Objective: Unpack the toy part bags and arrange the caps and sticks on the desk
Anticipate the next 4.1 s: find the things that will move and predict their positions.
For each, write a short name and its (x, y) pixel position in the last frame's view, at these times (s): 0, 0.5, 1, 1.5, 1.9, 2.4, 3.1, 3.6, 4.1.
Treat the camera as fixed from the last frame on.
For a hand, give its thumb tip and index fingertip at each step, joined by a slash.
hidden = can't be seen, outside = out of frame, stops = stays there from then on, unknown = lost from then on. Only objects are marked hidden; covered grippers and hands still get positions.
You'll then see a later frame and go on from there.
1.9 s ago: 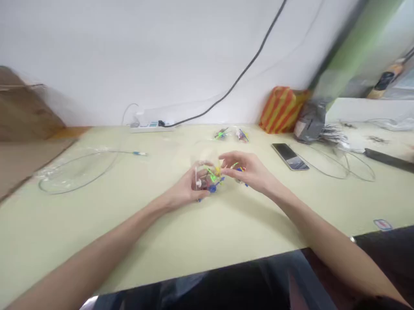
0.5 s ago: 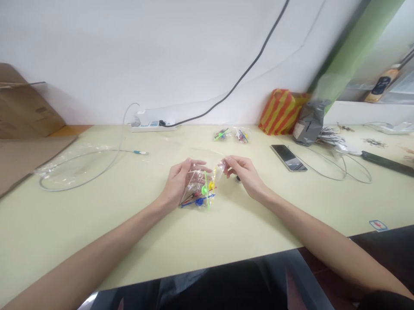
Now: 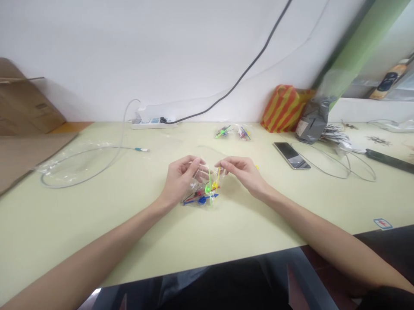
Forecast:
clear plastic bag of colorful toy parts: (203, 187) (211, 193) (209, 197) (213, 196) (216, 202) (213, 198) (214, 158) (198, 134) (199, 132)
left hand: (206, 160)/(205, 166) (206, 163)/(207, 159) (201, 163)/(200, 170) (215, 171)/(205, 161) (216, 175)/(213, 173) (211, 170)/(212, 180) (198, 159)/(200, 161) (189, 171)/(200, 171) (194, 172)/(205, 176)
right hand: (223, 163)/(218, 169) (223, 164)/(217, 159) (230, 166)/(222, 176) (216, 170)/(217, 165) (212, 173)/(217, 179) (217, 168)/(218, 173) (222, 134)/(220, 138) (208, 124)/(206, 124) (231, 127)/(224, 129)

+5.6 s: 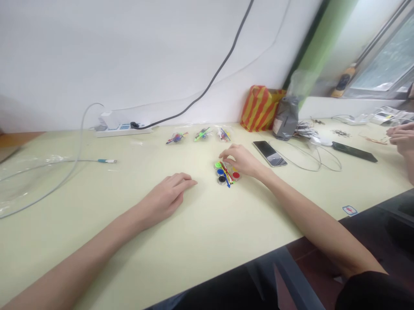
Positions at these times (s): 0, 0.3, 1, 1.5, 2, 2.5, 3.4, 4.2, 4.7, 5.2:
red plastic stick: (227, 170) (226, 170) (226, 171) (227, 170) (228, 163) (225, 163) (221, 159) (238, 172) stops
left hand: (182, 192)/(199, 186) (181, 192)/(198, 187) (181, 192)/(199, 187) (181, 192)/(199, 188) (182, 192)/(201, 186) (214, 165)/(212, 158) (217, 170)/(210, 179) (225, 178)/(226, 177) (223, 182)/(234, 175) (221, 183)/(234, 176)
right hand: (226, 160)/(219, 160) (224, 161)/(219, 161) (229, 167)/(225, 165) (229, 165)/(222, 164) (229, 160)/(224, 159) (225, 165)/(227, 155) (222, 153)/(223, 159) (244, 175)/(248, 176) stops

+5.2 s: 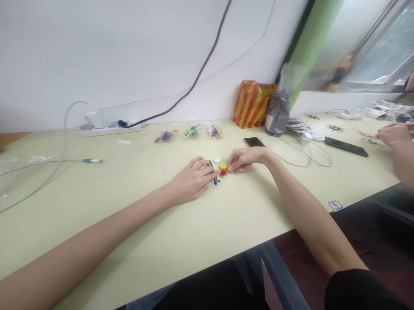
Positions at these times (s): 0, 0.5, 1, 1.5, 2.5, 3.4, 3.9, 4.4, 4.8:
yellow plastic stick: (213, 171) (213, 171) (213, 171) (213, 171) (214, 171) (206, 154) (206, 160) (221, 166) (222, 167)
left hand: (208, 181)/(221, 175) (207, 180)/(221, 176) (203, 180)/(215, 181) (202, 177)/(212, 179) (197, 173)/(208, 170) (205, 170)/(210, 168) (200, 164)/(198, 169) (203, 171)/(211, 168) (204, 173)/(215, 165)
right hand: (229, 173)/(233, 175) (228, 173)/(232, 175) (223, 159)/(234, 162) (214, 160)/(216, 162) (212, 170)/(213, 169) (207, 158)/(209, 160) (203, 162)/(207, 162) (219, 160)/(223, 162) (221, 165)/(224, 165)

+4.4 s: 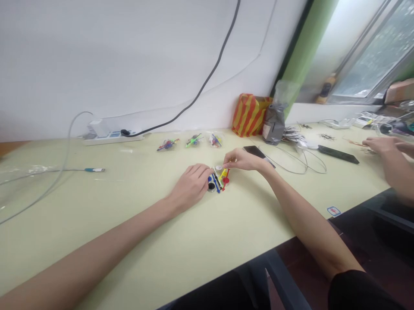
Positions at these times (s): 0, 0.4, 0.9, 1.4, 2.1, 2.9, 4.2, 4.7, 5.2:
white plastic stick: hidden hidden hidden hidden (216, 178) (216, 178) (215, 178) (214, 158) (215, 156)
left hand: (207, 179)/(215, 175) (208, 180)/(218, 172) (206, 182)/(218, 172) (208, 187)/(226, 181) (206, 184)/(220, 177) (200, 180)/(208, 172) (199, 180)/(209, 171) (204, 184)/(222, 173) (204, 185)/(222, 173)
right hand: (222, 168)/(225, 169) (224, 172)/(226, 173) (223, 173)/(226, 173) (224, 173)/(230, 173) (221, 170)/(224, 169) (216, 174)/(219, 176) (214, 170)/(217, 173) (214, 158)/(219, 164) (211, 158)/(216, 163)

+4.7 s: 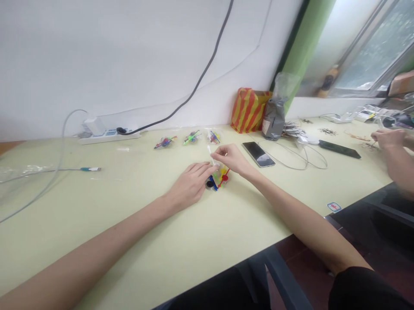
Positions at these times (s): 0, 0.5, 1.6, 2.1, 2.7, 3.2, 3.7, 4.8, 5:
white plastic stick: (212, 155) (212, 154) (220, 159) (218, 161) (217, 163) (217, 163) (217, 163) (217, 161) (218, 160)
right hand: (212, 155)/(216, 161) (208, 156)/(213, 160) (216, 159)/(222, 161) (211, 161)/(222, 161) (212, 163)/(220, 161) (215, 162)/(220, 161) (216, 163)/(221, 161) (214, 155)/(221, 157) (216, 153)/(221, 156)

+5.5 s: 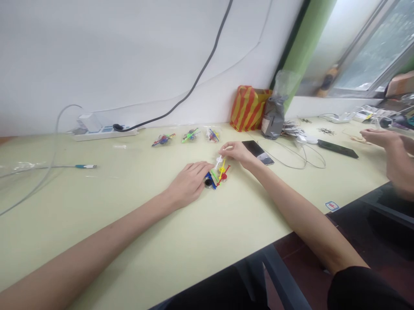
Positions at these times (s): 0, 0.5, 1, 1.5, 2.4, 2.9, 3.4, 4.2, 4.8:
green plastic stick: (213, 177) (213, 177) (213, 177) (213, 177) (210, 174) (205, 167) (202, 164) stops
left hand: (201, 180)/(216, 169) (199, 178)/(210, 169) (194, 178)/(205, 173) (193, 178)/(205, 171) (196, 177)/(206, 170) (208, 174)/(204, 171) (202, 169)/(203, 173) (194, 162)/(194, 168) (192, 164)/(193, 172)
right hand: (215, 153)/(222, 153) (217, 151)/(217, 150) (211, 168)/(211, 169) (214, 172)/(213, 174) (209, 168)/(209, 170) (209, 156)/(209, 158) (205, 159)/(205, 162) (210, 158)/(212, 161) (214, 164)/(213, 164)

